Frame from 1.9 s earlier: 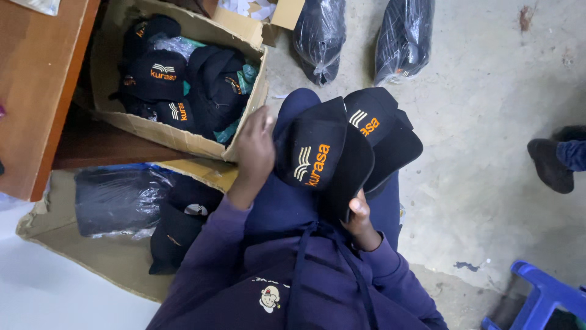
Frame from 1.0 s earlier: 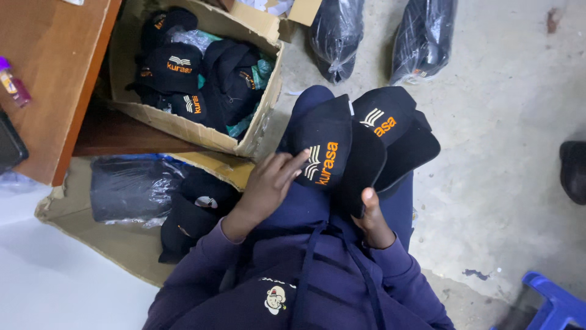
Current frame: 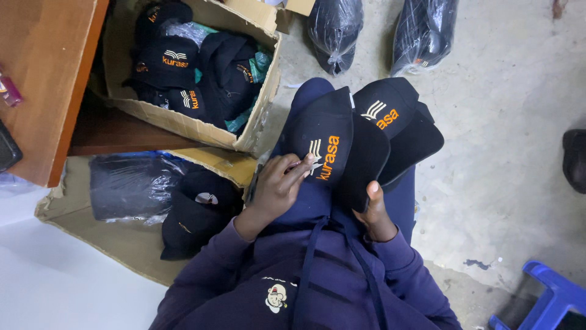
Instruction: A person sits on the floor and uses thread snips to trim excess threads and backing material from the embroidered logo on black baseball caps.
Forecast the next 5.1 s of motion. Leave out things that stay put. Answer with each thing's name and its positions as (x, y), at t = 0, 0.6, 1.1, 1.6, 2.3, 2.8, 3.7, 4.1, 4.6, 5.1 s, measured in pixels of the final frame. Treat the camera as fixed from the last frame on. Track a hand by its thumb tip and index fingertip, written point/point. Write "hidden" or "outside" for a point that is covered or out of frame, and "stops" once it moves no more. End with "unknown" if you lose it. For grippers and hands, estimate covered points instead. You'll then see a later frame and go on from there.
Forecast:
pink thread snips: (300, 167) (294, 168) (296, 169) (294, 179) (297, 176) (298, 176) hidden hidden (309, 177) (310, 177)
left hand: (304, 175)/(315, 163) (298, 174)/(306, 164) (300, 172)/(309, 162) (301, 185)/(304, 171) (302, 186)/(306, 171) (306, 185)/(308, 171) (301, 177)/(307, 170) (299, 177)/(307, 169) (312, 185)/(318, 176) (312, 187)/(317, 179)
right hand: (375, 191)/(350, 173) (372, 191)/(348, 174) (372, 194)/(350, 175) (378, 191)/(352, 175) (380, 190)/(353, 173) (385, 187)/(355, 167) (382, 188)/(355, 167) (382, 188)/(355, 168) (374, 183)/(346, 168) (370, 176)/(334, 164)

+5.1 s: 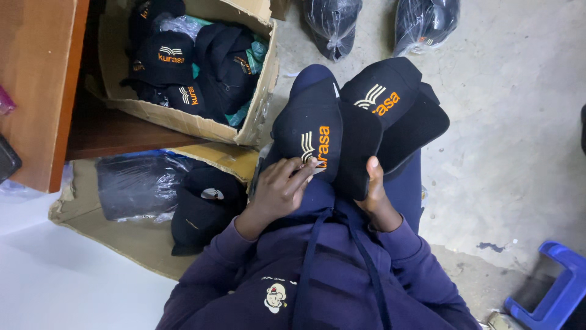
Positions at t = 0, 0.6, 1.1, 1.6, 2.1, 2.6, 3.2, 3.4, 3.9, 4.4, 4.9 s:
black cap with kurasa logo: (330, 138) (326, 139) (325, 140) (325, 139) (324, 139) (323, 140) (319, 143) (318, 143) (321, 145) (328, 137) (325, 136)
pink thread snips: (309, 170) (308, 167) (309, 166) (309, 167) (308, 177) (307, 176) (310, 173) (304, 181) (304, 181) (310, 163) (311, 161)
right hand: (371, 165)/(334, 154) (371, 159)/(339, 148) (370, 156)/(338, 145) (372, 154)/(339, 146) (373, 156)/(340, 149) (373, 152)/(341, 146) (372, 146)/(339, 144) (370, 150)/(337, 147) (369, 159)/(339, 148) (359, 197)/(349, 150) (354, 202)/(348, 148)

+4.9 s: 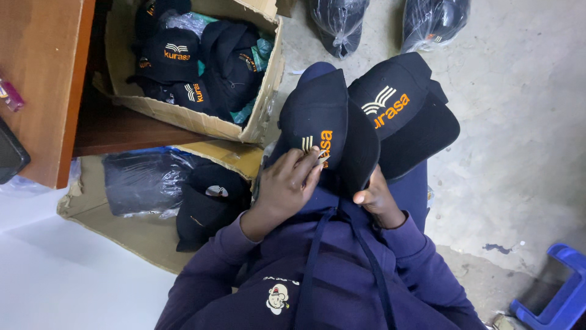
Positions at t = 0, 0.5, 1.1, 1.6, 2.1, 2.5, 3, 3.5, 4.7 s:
right hand: (358, 201)/(353, 147) (357, 199)/(355, 146) (358, 203)/(355, 147) (357, 203)/(353, 148) (359, 200)/(355, 148) (358, 203)/(355, 148) (355, 212)/(352, 157) (354, 213)/(348, 161) (360, 200)/(356, 147)

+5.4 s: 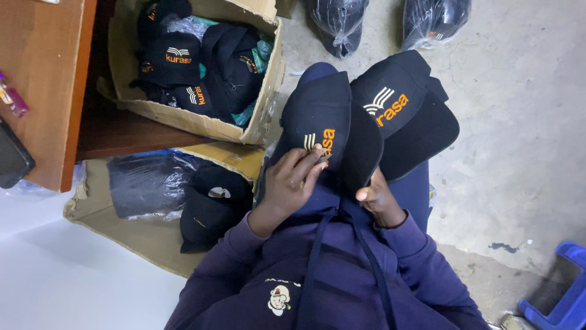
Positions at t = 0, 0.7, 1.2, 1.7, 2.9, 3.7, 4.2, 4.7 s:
black cap with kurasa logo: (333, 133) (331, 134) (331, 131) (310, 114) (203, 209) stops
black cap with kurasa logo: (403, 109) (403, 109) (403, 109) (403, 109) (390, 115) (352, 112) (339, 115) (361, 131)
pink thread snips: (318, 159) (314, 158) hidden hidden (327, 94) (284, 133) (272, 129) (295, 137)
left hand: (324, 170)/(323, 156) (321, 164)/(322, 156) (349, 213)/(327, 149) (315, 182)/(320, 165) (358, 121)/(342, 102) (303, 141)/(293, 114) (303, 153)/(300, 114) (326, 155)/(318, 112)
right hand: (357, 202)/(353, 146) (358, 198)/(356, 147) (344, 193)/(341, 162) (331, 181)/(336, 141) (325, 190)/(323, 195) (387, 162)/(381, 137) (399, 171)/(367, 148) (396, 179)/(375, 147)

